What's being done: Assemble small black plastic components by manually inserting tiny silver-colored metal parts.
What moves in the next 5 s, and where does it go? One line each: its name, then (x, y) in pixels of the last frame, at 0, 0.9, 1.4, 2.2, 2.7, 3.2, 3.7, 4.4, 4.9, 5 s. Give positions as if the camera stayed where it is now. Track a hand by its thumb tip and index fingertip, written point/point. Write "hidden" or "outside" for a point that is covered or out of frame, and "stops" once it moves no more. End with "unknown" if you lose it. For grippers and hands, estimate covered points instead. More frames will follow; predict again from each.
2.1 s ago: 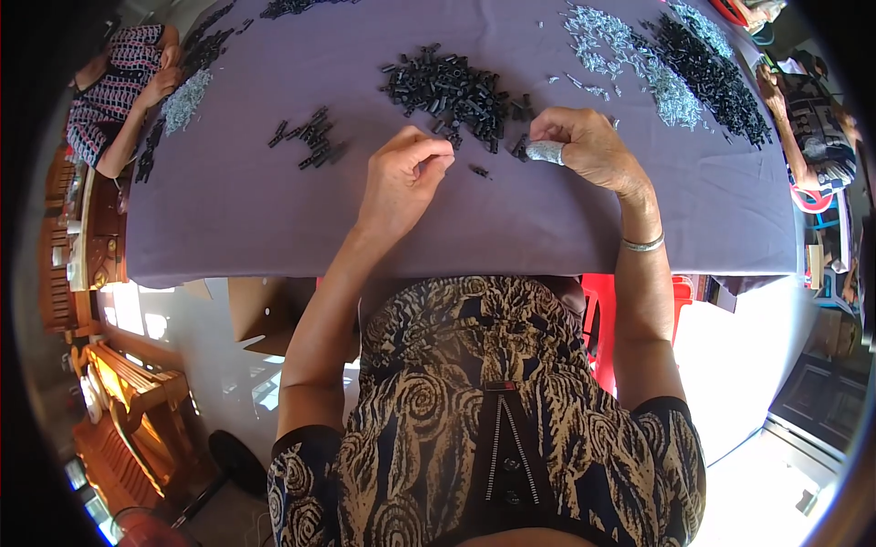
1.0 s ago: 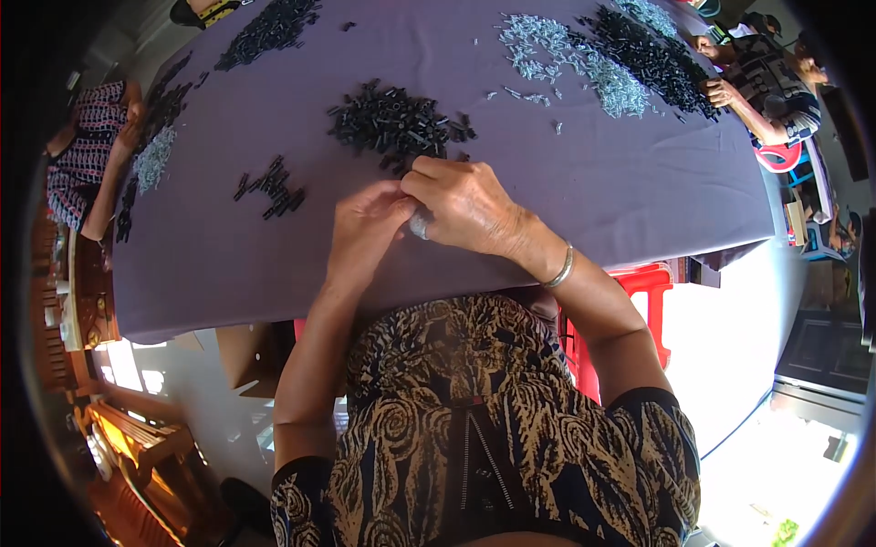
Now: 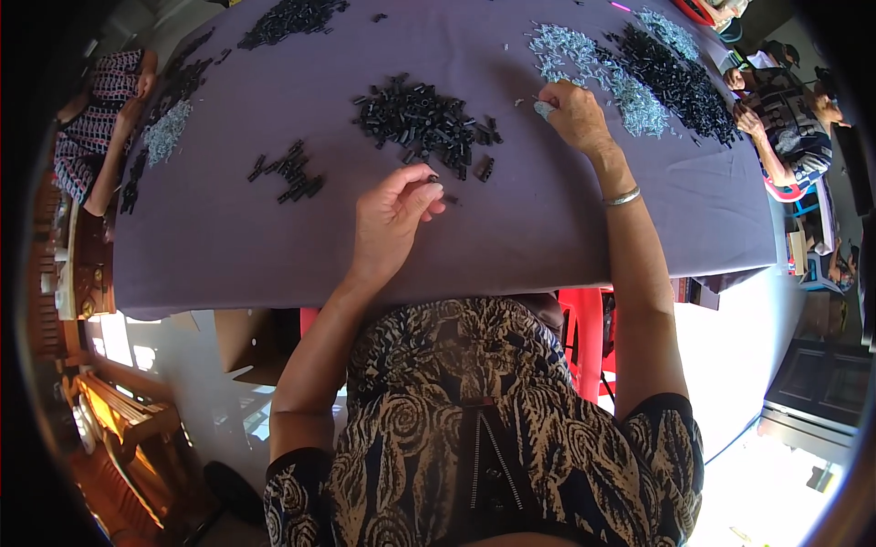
small black plastic housing: (434, 179) (439, 183) (430, 173) (434, 177) (442, 183) (443, 185) (432, 185) (439, 177) (449, 185) (451, 187)
small black plastic cap: (450, 200) (450, 200) (450, 200) (454, 184) (456, 174) (445, 180) (445, 176) (445, 171) hidden hidden
left hand: (432, 188)/(434, 171) (440, 193)/(442, 175) (431, 184)/(433, 168) (433, 187)/(434, 171) (441, 193)/(443, 176) (441, 194)/(442, 178) (439, 194)/(440, 178) (440, 189)/(439, 172) (452, 199)/(448, 179) (455, 202)/(451, 182)
right hand: (542, 107)/(544, 99) (444, 171)/(446, 173) (471, 141)/(463, 143) (458, 180)/(463, 177) (465, 162)/(455, 158) (451, 173)/(450, 173) (440, 178)/(438, 175) (466, 141)/(446, 172) (457, 159)/(463, 207) (454, 164)/(464, 208)

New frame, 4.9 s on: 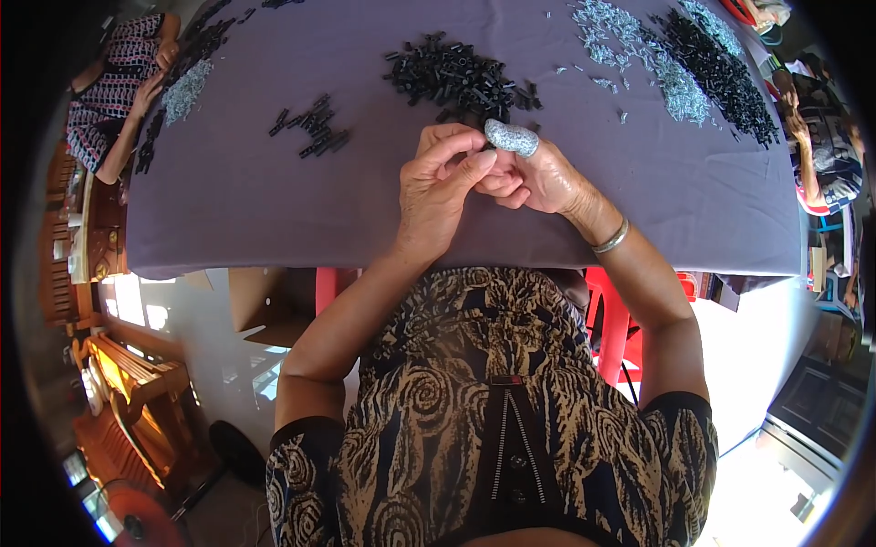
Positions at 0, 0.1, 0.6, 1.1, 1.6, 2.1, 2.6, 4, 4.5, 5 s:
small black plastic housing: (487, 146) (489, 148) (480, 146) (471, 144) (461, 143) hidden hidden hidden hidden hidden
small black plastic housing: hidden hidden (524, 135) (524, 135) (524, 135) (524, 135) (521, 135) (489, 152) (479, 146) (475, 143)
left hand: (489, 161)/(486, 140) (492, 164)/(489, 142) (485, 158)/(496, 136) (462, 137)/(475, 143) (467, 147)/(470, 131) (341, 120)/(333, 108) (436, 133)/(432, 121) (485, 163)/(484, 152) (481, 157)/(483, 142) (480, 154)/(481, 141)
right hand: (497, 119)/(500, 171) (493, 124)/(501, 171) (483, 142)/(476, 184) (466, 133)/(471, 185) (479, 118)/(468, 160) (560, 109)/(552, 106) (540, 138)/(531, 125) (590, 65)/(584, 53) (583, 67)/(575, 58) (564, 57)/(561, 47)

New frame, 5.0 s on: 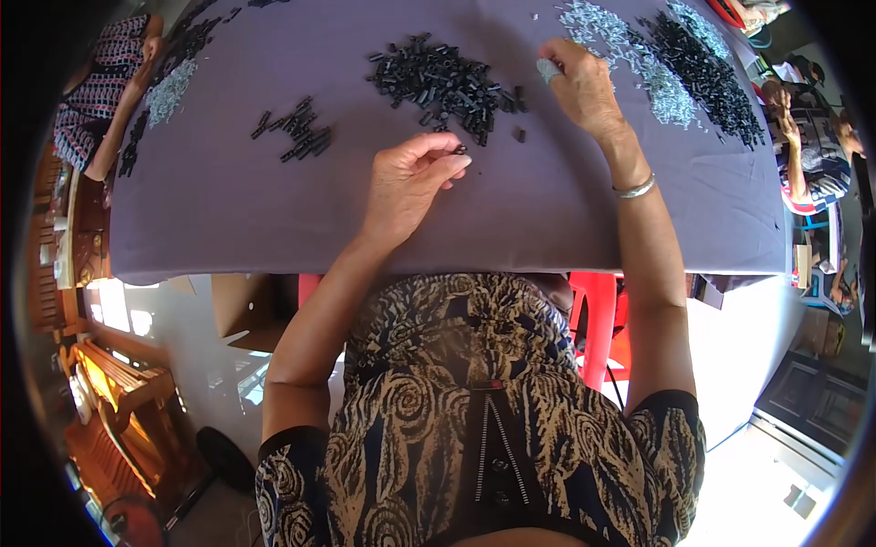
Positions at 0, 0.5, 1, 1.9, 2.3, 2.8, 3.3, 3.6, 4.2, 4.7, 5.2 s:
small black plastic housing: (460, 149) (463, 152) (464, 152) (464, 157) (458, 149) (451, 145) (451, 148) (453, 147) (454, 149) (449, 146) (443, 143)
small black plastic piece: (519, 134) (519, 134) (519, 134) (519, 134) (519, 134) hidden hidden hidden (480, 134) hidden hidden
left hand: (464, 159)/(465, 146) (467, 161)/(465, 149) (469, 163)/(468, 147) (468, 167)/(470, 151) (463, 158)/(460, 144) (456, 155)/(453, 138) (457, 156)/(454, 139) (458, 157)/(456, 141) (462, 159)/(460, 144) (457, 156)/(455, 143) (453, 152)/(449, 137)
right hand: (551, 61)/(549, 51) (558, 76)/(559, 69) (507, 129)/(496, 128) (479, 145)/(476, 153) (538, 77)/(530, 80) (504, 122)/(505, 112) (507, 134)/(500, 122) (515, 136)/(511, 126) (488, 137)/(483, 126) (512, 112)/(510, 102) (487, 136)/(485, 124)

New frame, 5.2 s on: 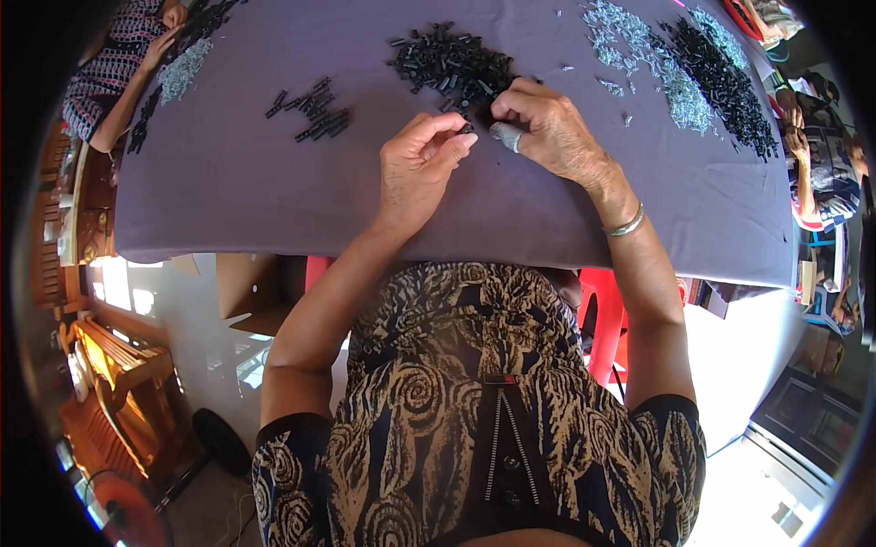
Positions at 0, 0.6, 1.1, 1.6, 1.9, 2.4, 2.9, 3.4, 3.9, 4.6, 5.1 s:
small black plastic housing: (465, 129) (467, 129) (474, 134) (479, 137) (477, 139) (474, 135) (478, 127) hidden hidden (440, 126) hidden
left hand: (472, 140)/(469, 125) (474, 141)/(470, 126) (480, 145)/(478, 132) (483, 150)/(480, 133) (482, 151)/(480, 133) (478, 147)/(479, 132) (480, 141)/(478, 121) (478, 152)/(479, 130) (462, 148)/(478, 143) (455, 135)/(454, 115) (338, 99)/(331, 87)
right hand: (506, 127)/(505, 115) (504, 123)/(505, 112) (505, 117)/(493, 112) (492, 129)/(489, 125) (491, 129)/(487, 127) (489, 126)/(480, 125) (507, 92)/(476, 140) (483, 114)/(504, 167) (450, 142)/(445, 183) (460, 101)/(465, 153) (557, 103)/(554, 103)

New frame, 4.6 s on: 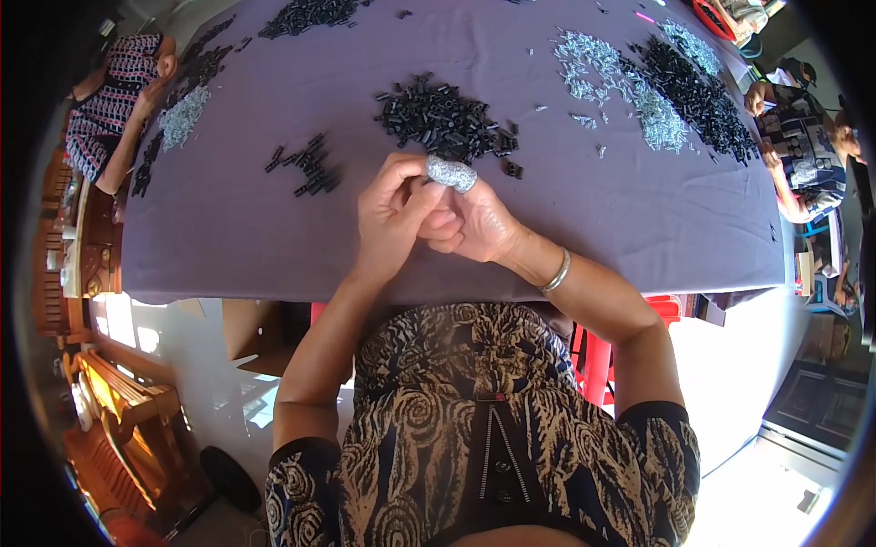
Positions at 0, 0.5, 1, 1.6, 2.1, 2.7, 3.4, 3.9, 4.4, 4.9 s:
small black plastic housing: hidden hidden hidden hidden (512, 169) (470, 187) (468, 200) (469, 198) (468, 195) (468, 187)
left hand: (439, 186)/(437, 168) (333, 155)/(325, 142) (417, 171)/(415, 159) (470, 196)/(479, 190) (444, 190)/(441, 179) (468, 199)/(467, 182) (467, 209)/(472, 198) (464, 203)/(471, 191) (461, 201)/(471, 191) (465, 197)/(472, 182)
right hand: (441, 154)/(449, 202) (533, 144)/(530, 144) (527, 181)/(532, 167) (477, 206)/(479, 187) (531, 160)/(533, 150) (483, 200)/(484, 181) (551, 124)/(551, 118) (547, 123)/(546, 111) (549, 124)/(547, 118) (544, 124)/(544, 121)

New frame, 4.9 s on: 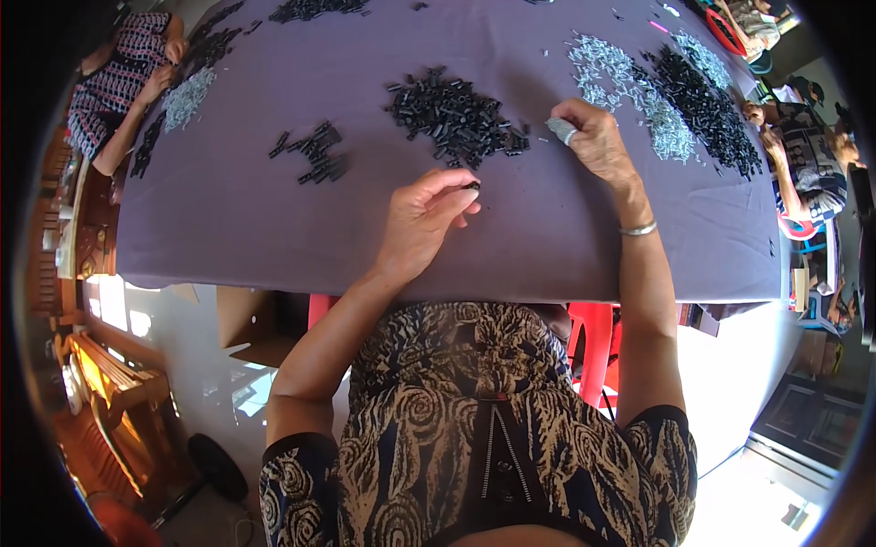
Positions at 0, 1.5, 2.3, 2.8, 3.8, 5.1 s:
small black plastic housing: (474, 186) (447, 173) (443, 175) (479, 217) (476, 303) hidden
left hand: (471, 196)/(479, 181) (444, 183)/(444, 165) (440, 184)/(442, 163) (471, 221)/(479, 205) (462, 305)/(479, 296) (425, 305)/(425, 309)
right hand: (552, 127)/(552, 123) (547, 128)/(547, 118) (636, 209)/(618, 209) (574, 340)/(567, 327) (566, 353)/(565, 347) (644, 238)/(634, 241)

